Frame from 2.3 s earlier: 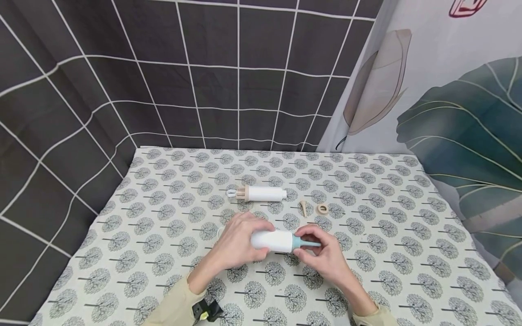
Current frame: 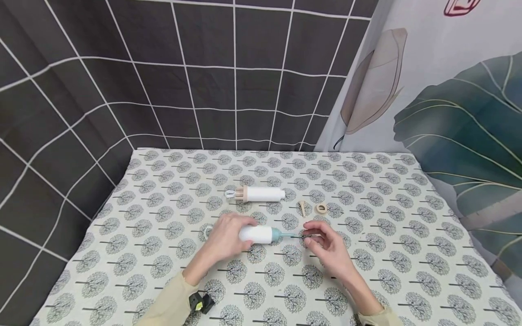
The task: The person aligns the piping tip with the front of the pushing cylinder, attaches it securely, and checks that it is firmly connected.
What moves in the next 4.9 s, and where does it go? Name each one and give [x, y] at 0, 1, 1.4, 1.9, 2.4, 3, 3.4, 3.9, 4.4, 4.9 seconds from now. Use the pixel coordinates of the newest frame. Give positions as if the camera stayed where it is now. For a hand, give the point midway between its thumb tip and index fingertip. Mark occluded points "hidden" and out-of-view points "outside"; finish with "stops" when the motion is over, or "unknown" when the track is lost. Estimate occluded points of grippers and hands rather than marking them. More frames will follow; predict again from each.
left hand: [258, 236] [258, 234] [260, 223] [264, 215] [268, 214] [279, 209] [290, 207] [298, 205] [304, 206] [306, 204]
right hand: [309, 235] [310, 235] [312, 234] [315, 233] [318, 232] [320, 228] [322, 226] [326, 224] [330, 220] [330, 219]

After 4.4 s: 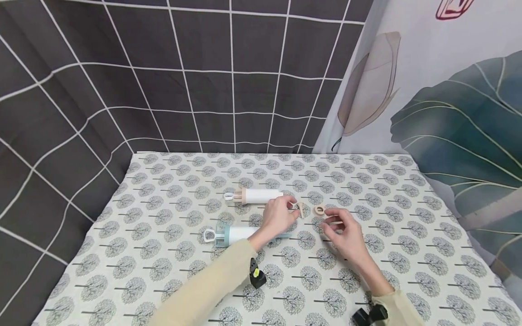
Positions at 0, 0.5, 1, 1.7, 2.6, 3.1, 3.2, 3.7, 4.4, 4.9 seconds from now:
right hand: [328, 221] [328, 220] [329, 220] [330, 217] [325, 211] [323, 210] [322, 210] [321, 212] stops

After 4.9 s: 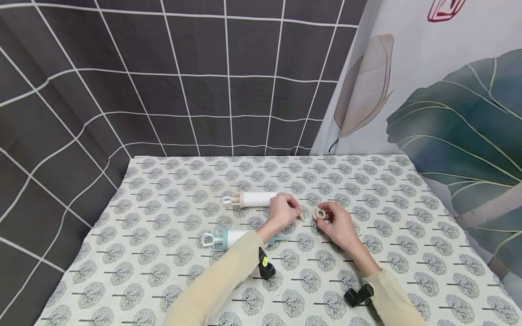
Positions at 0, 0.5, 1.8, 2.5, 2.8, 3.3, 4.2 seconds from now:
beige coupling ring: [320, 214] [319, 214] [316, 216] [311, 217] [310, 218] [306, 217] [303, 217]
right hand: [323, 216] [323, 216] [320, 219] [316, 221] [314, 222] [311, 222] [307, 222]

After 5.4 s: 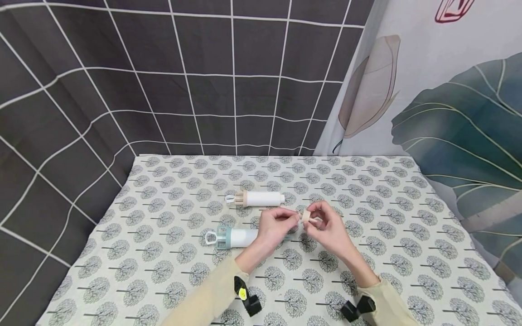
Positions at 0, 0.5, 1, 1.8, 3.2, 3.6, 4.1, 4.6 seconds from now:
left hand: [303, 218] [305, 219] [305, 220] [305, 220] [297, 214] [282, 204] [270, 198] [265, 192]

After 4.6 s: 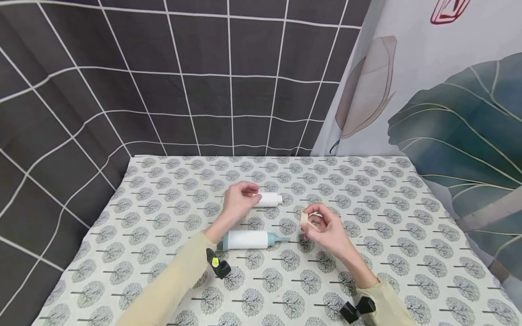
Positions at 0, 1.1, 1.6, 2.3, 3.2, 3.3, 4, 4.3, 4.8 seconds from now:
white and beige piping cylinder: [254, 199] [254, 199] [254, 200] [254, 200] [254, 201] [254, 201] [252, 205] [255, 208] [258, 214]
left hand: [263, 193] [261, 193] [262, 196] [263, 198] [263, 202] [263, 202] [262, 205] [264, 210] [267, 217]

